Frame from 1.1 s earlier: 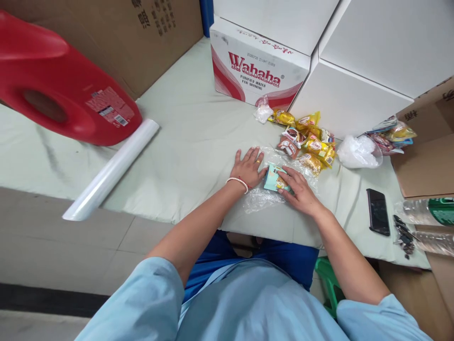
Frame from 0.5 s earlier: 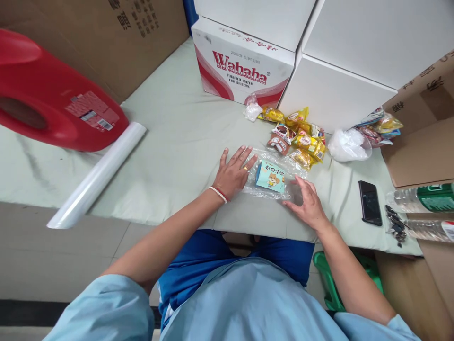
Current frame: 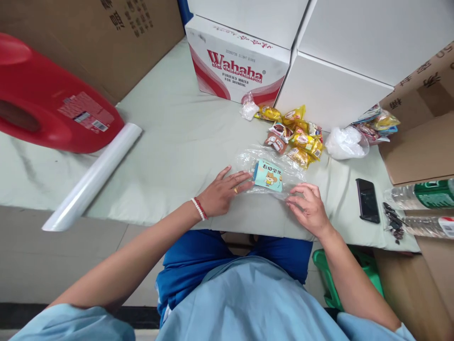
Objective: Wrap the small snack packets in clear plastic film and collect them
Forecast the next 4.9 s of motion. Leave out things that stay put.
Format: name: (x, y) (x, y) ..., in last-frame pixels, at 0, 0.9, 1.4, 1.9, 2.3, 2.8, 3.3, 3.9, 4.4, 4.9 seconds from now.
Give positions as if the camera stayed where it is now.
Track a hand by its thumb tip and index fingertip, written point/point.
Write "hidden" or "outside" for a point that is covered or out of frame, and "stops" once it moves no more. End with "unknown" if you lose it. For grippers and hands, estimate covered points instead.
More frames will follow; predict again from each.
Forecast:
mint green snack packet: (269, 176) (269, 176) (271, 187) (274, 188) (280, 185) (280, 190) (276, 171) (270, 180) (270, 178) (270, 175)
clear plastic film sheet: (268, 176) (254, 169) (245, 171) (249, 168) (252, 169) (255, 172) (253, 175) (252, 170) stops
left hand: (228, 194)/(255, 183) (231, 173)/(232, 178) (232, 175)/(231, 184) (231, 174)/(232, 183) (233, 176)/(235, 182) (236, 185)/(243, 182) (232, 186)/(242, 180) (229, 177)/(237, 170) (231, 170)/(236, 171) (234, 164)/(235, 170)
right hand: (290, 201)/(286, 201) (271, 160)/(268, 157) (250, 182)/(257, 186) (257, 186)/(255, 184) (276, 187)/(273, 167) (286, 180)/(286, 176) (276, 160)/(279, 163) (276, 161)/(275, 161) (285, 180)/(286, 184) (274, 170)/(277, 172)

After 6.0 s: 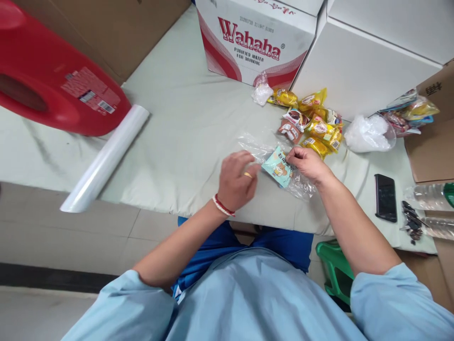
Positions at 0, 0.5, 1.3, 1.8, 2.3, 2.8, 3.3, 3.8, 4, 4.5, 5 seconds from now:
mint green snack packet: (278, 167) (284, 177) (285, 172) (286, 173) (275, 161) (267, 167) (267, 167) (266, 166) (265, 166) (270, 159) (269, 166)
clear plastic film sheet: (267, 157) (284, 169) (291, 170) (293, 175) (267, 152) (263, 156) (259, 158) (256, 159) (259, 157) (276, 160) (282, 176)
left hand: (255, 171)/(260, 166) (282, 167)/(284, 168) (284, 170)/(282, 173) (283, 170)/(284, 172) (279, 173)/(275, 178) (254, 159)/(260, 148) (252, 152)/(251, 150) (260, 133)/(250, 135) (253, 155)/(252, 153) (274, 170)/(275, 169) (268, 181)/(274, 163)
right hand: (284, 159)/(287, 162) (283, 162)/(287, 166) (294, 151)/(299, 150) (287, 152)/(292, 154) (282, 169)/(275, 161) (275, 173)/(265, 160) (275, 176)/(260, 170) (271, 177)/(259, 173) (271, 178)/(257, 174) (270, 182)/(262, 183) (293, 176)/(299, 171)

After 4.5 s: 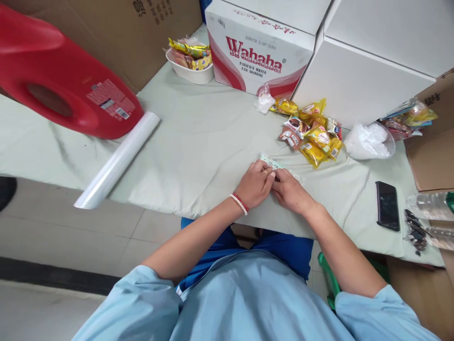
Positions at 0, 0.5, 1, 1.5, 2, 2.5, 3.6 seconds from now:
mint green snack packet: (270, 164) (270, 171) (264, 165) (267, 164) (265, 169) (263, 176) hidden
blue snack packet: hidden hidden hidden hidden (273, 169) (278, 173) (291, 152)
clear plastic film sheet: (277, 166) (283, 181) (269, 161) (270, 163) (273, 169) (275, 173) (289, 152)
left hand: (274, 175)/(276, 174) (268, 186)/(274, 169) (272, 189)/(277, 177) (271, 171)/(263, 168) (273, 185)/(280, 184) (255, 181)/(251, 174) (239, 131)/(232, 127)
right hand: (270, 186)/(262, 188) (294, 182)/(299, 177) (278, 160)/(278, 163) (278, 164)/(277, 167) (285, 177)/(279, 178) (282, 179)/(284, 177) (292, 160)/(296, 154)

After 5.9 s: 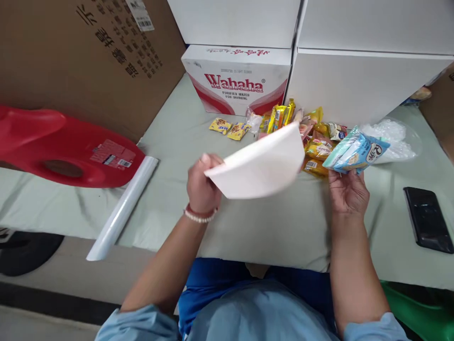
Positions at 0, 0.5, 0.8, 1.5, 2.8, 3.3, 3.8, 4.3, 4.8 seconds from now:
blue snack packet: (357, 152) (277, 201) (268, 206) (271, 200) (440, 152) (439, 157) (438, 162) stops
clear plastic film sheet: (353, 152) (278, 199) (269, 205) (271, 200) (439, 151) hidden hidden hidden hidden
white plastic bowl: (259, 169) (280, 211) (278, 208) (276, 206) (443, 156) (430, 172) stops
crumpled clear plastic film: hidden hidden hidden hidden hidden (390, 134) (337, 168) (260, 217) (263, 223)
left hand: (212, 157)/(225, 174) (261, 226)/(258, 235) (256, 223)/(264, 216) (221, 222)/(226, 211) (202, 233)/(205, 217) (202, 233)/(204, 217) (200, 232)/(207, 224) (252, 218)/(250, 215) (248, 227)/(241, 223)
right hand: (347, 169)/(359, 159) (288, 198)/(281, 192) (283, 201)/(279, 200) (303, 234)/(292, 234) (422, 164)/(418, 166) (401, 132)/(403, 132) unknown

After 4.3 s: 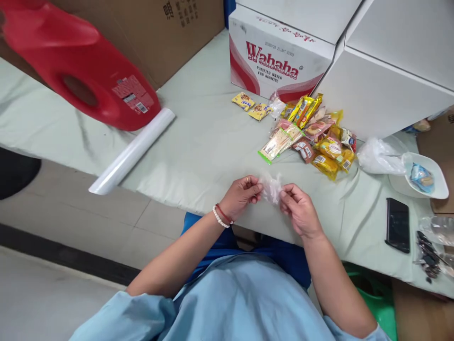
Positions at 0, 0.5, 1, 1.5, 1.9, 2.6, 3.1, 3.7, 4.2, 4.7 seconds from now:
crumpled clear plastic film: (271, 188) (273, 193) (277, 214) (282, 214) (282, 194) (278, 202) (280, 207) (287, 205) (280, 196) (282, 201)
left hand: (267, 185)/(259, 186) (261, 193)/(251, 190) (267, 198)/(271, 196) (281, 204)/(279, 196) (259, 193)/(256, 195) (257, 191)/(258, 186) (271, 189)/(268, 185) (270, 194)/(261, 194) (259, 183)/(258, 184) (280, 198)/(273, 196)
right hand: (279, 191)/(281, 195) (295, 201)/(297, 198) (280, 201)/(279, 196) (289, 204)/(288, 200) (303, 199)/(306, 198) (299, 196)/(299, 191) (295, 199)/(292, 198) (310, 199)/(310, 198) (306, 200)/(303, 198) (300, 199)/(294, 199)

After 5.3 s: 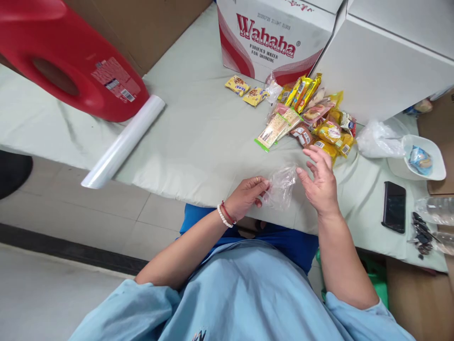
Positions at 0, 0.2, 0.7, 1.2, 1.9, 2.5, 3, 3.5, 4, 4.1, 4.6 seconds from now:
crumpled clear plastic film: (281, 187) (281, 190) (281, 184) (299, 179) (279, 200) (290, 186) (279, 184) (297, 189) (294, 184) (294, 185) (283, 177)
left hand: (274, 182)/(268, 191) (277, 189)/(269, 194) (274, 189)/(265, 194) (262, 168)/(268, 180) (271, 170)/(265, 179) (274, 183)/(267, 175) (241, 181)/(244, 172) (271, 194)/(269, 196) (265, 172)/(256, 182) (264, 171)/(255, 182) (247, 165)/(243, 166)
right hand: (300, 169)/(300, 157) (297, 187)/(294, 184) (294, 189)/(294, 190) (315, 203)/(315, 202) (291, 211)/(293, 216) (311, 199)/(319, 181) (316, 180)/(320, 180) (323, 180)/(326, 184) (346, 185)/(347, 189) (343, 193)/(342, 193) (291, 195)/(299, 176)

